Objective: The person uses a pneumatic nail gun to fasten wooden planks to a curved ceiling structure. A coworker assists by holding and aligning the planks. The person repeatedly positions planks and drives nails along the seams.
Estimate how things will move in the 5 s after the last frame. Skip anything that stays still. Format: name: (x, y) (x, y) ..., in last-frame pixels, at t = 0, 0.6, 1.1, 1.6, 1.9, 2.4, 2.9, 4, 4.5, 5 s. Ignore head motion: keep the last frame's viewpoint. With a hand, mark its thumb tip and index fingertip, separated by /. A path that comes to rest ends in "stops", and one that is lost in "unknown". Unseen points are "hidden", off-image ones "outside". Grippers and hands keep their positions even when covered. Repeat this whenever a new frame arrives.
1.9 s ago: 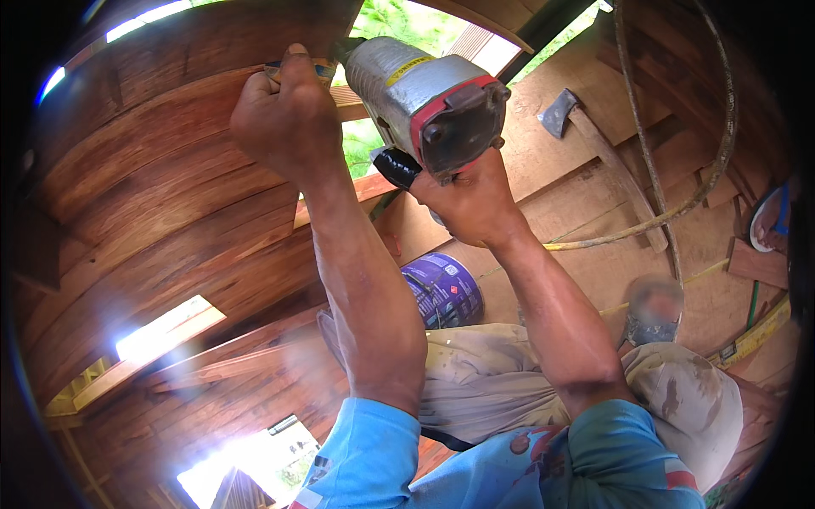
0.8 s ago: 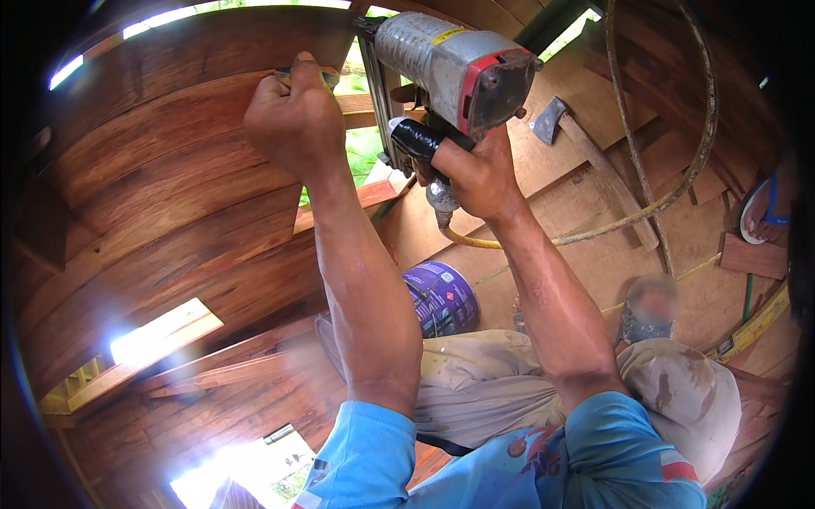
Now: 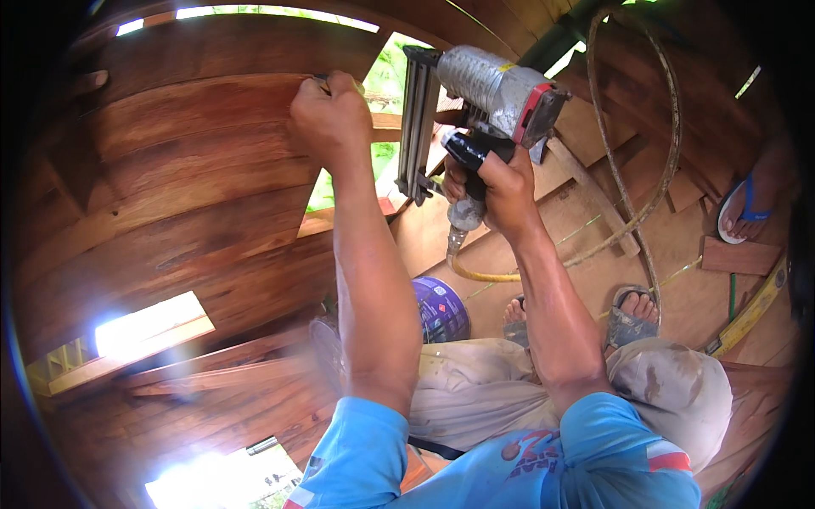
pneumatic nail gun: (481, 115) (497, 122) (497, 126) (532, 138) (516, 156) (95, 174) hidden hidden hidden hidden
small blue and orange hand tool: (323, 84) (340, 87) (351, 82) (270, 98) (216, 116) (51, 144) (41, 169) (58, 149) (59, 147) (69, 131)
long dark wooden plank: (216, 48) (216, 48) (216, 48) (216, 48) (216, 48) (216, 48) (216, 48) (166, 23) (173, 15) (181, 20)
left hand: (337, 77)/(337, 94) (349, 78)/(358, 96) (358, 70)/(363, 85) (441, 110)/(447, 126) (209, 112)/(242, 120) (45, 135)/(56, 151) (39, 158)/(43, 183) (53, 137)/(62, 147) (51, 138)/(67, 145) (58, 112)/(78, 125)
right hand: (459, 146)/(443, 130) (490, 149)/(480, 150) (492, 146)/(481, 129) (527, 152)/(515, 128) (505, 185)/(501, 144) (88, 312)/(162, 198) unknown

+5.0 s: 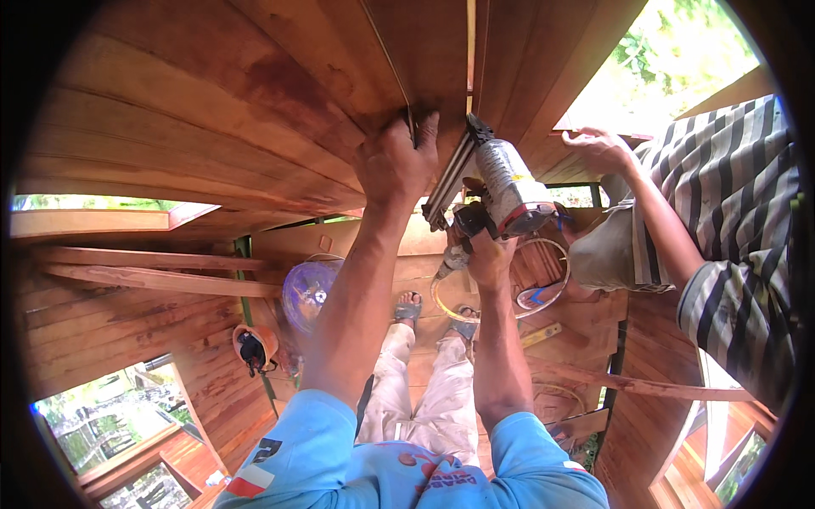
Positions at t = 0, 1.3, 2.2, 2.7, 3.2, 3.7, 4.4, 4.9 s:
pneumatic nail gun: (494, 188) (489, 192) (498, 200) (491, 205) (486, 191) (483, 192) (495, 300) (484, 341)
small blue and orange hand tool: (413, 127) (426, 124) (424, 129) (433, 121) hidden hidden hidden hidden
long dark wooden plank: (433, 64) (465, 99) (462, 113) (474, 113) (483, 123) (481, 124) (470, 101) hidden
left hand: (435, 116)/(413, 127) (460, 115)/(431, 123) (451, 120)/(422, 133) (450, 124)/(427, 139) (453, 140)/(438, 147) (447, 144)/(434, 151) (436, 112)/(420, 129) (432, 114)/(422, 128)
right hand: (465, 217)/(467, 183) (444, 231)/(448, 211) (452, 236)/(453, 206) (447, 241)/(457, 215) (462, 229)/(467, 211) (455, 232)/(460, 212) (477, 323)/(483, 300) (472, 368)/(471, 352)

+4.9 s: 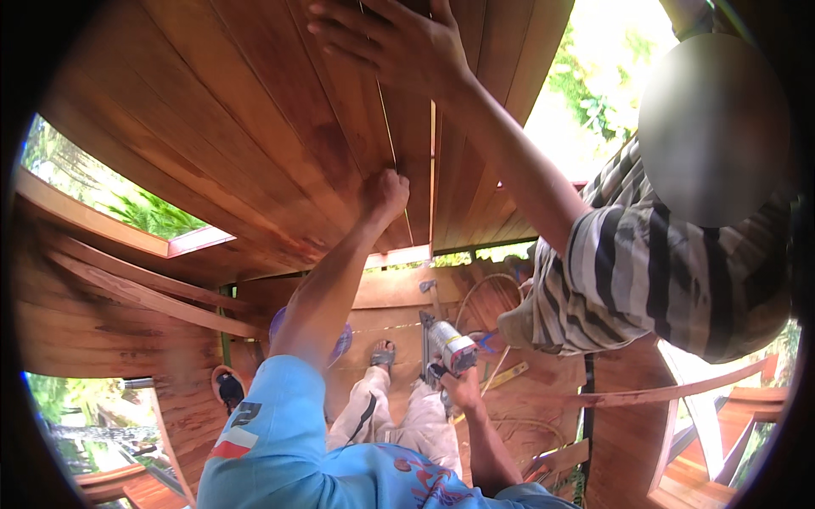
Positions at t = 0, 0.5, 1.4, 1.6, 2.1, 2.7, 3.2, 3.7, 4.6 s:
pneumatic nail gun: (446, 347) (460, 351) (440, 341) (445, 339) (451, 320) (451, 283) hidden hidden hidden
long dark wooden plank: (411, 134) (411, 134) (411, 134) (411, 134) outside outside outside outside outside
right hand: (437, 371)/(435, 358) (452, 375)/(450, 364) (433, 359)/(437, 364) (439, 362)/(441, 365) (450, 345)/(449, 347) (440, 308)/(445, 314) outside unknown

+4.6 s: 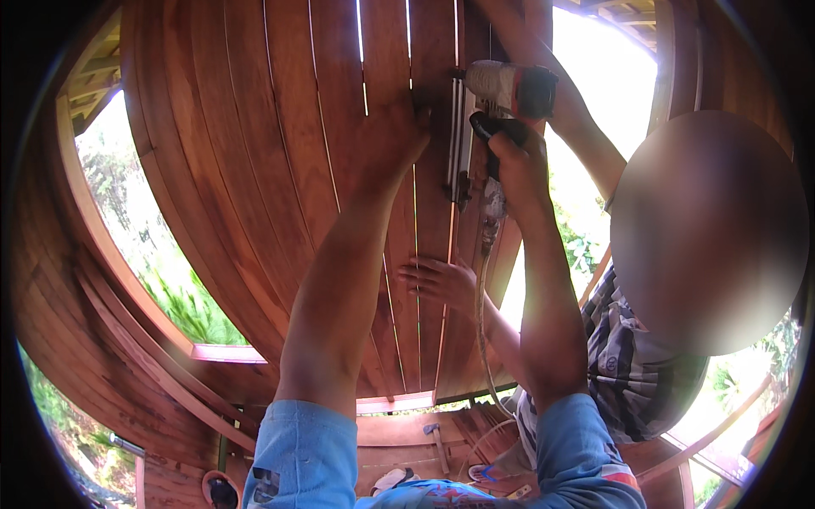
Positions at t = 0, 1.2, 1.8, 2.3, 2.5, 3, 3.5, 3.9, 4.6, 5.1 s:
pneumatic nail gun: (494, 112) (502, 115) (468, 106) (473, 103) (473, 104) (495, 171) (449, 387) (439, 435) (436, 449) (448, 451)
long dark wooden plank: (433, 153) (432, 174) (430, 188) (436, 188) (437, 188) (444, 244) stops
left hand: (424, 113)/(412, 98) (426, 114)/(411, 108) (430, 118)/(417, 100) (434, 117)/(426, 101) (437, 118)/(427, 104) (444, 111)/(426, 106) (438, 110)/(426, 114) (456, 103)/(447, 97) (443, 129)/(434, 124) (427, 139)/(418, 134)
right hand: (486, 132)/(480, 146) (498, 130)/(490, 131) (463, 130)/(458, 138) (465, 121)/(466, 140) (465, 124)/(468, 142) (485, 199)/(477, 194) (437, 401)/(441, 409) (427, 450)/(430, 453) (423, 466)/(432, 468) (440, 464)/(447, 465)

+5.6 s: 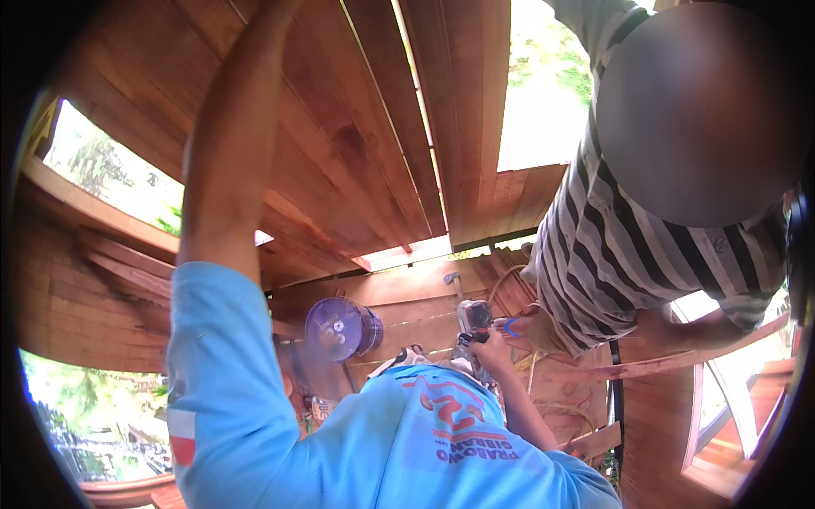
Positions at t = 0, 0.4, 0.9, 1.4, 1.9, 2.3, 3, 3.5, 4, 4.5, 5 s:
pneumatic nail gun: (474, 323) (473, 313) (444, 327) (461, 329) (401, 349) (399, 362) (402, 381) (400, 374) (395, 380) hidden hidden
left hand: outside outside (371, 27)/(363, 35) (148, 129)/(149, 121) (155, 78)/(156, 63) (161, 69)/(162, 53) (175, 61)/(174, 43) unknown
right hand: (469, 342)/(469, 339) (472, 331)/(469, 328) (439, 347)/(444, 341) (458, 351)/(459, 349) (391, 364)/(403, 362) (391, 378)/(399, 374) (399, 396)/(417, 392) (399, 387)/(413, 382) (394, 390)/(410, 383) unknown

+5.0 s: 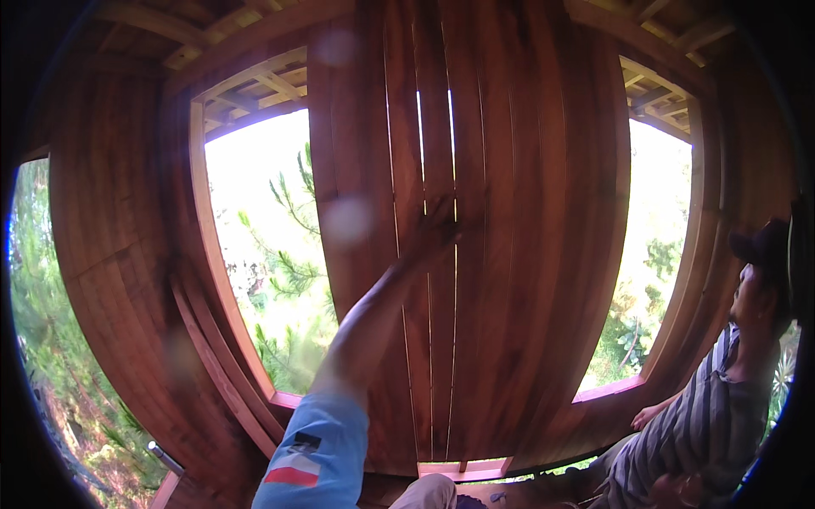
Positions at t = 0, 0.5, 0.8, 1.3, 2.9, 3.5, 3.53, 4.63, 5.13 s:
pneumatic nail gun: hidden hidden (536, 404) (562, 344) (684, 90) (664, 52) (664, 51) (661, 49) (662, 43)
small blue and orange hand tool: hidden hidden (437, 68) (531, 16) outside stops
long dark wooden plank: (438, 172) (438, 172) (438, 172) (438, 172) (586, 122) stops
left hand: (456, 234)/(458, 221) (374, 174)/(376, 169) (442, 75)/(439, 67) (535, 18)/(537, 16) outside outside outside outside outside
right hand: (773, 270)/(766, 247) (688, 317)/(698, 297) (545, 383)/(548, 382) (549, 344)/(549, 351) (688, 103)/(676, 102) (654, 52)/(659, 71) (655, 52)/(659, 71) (661, 59)/(658, 66) (663, 54)/(660, 63)

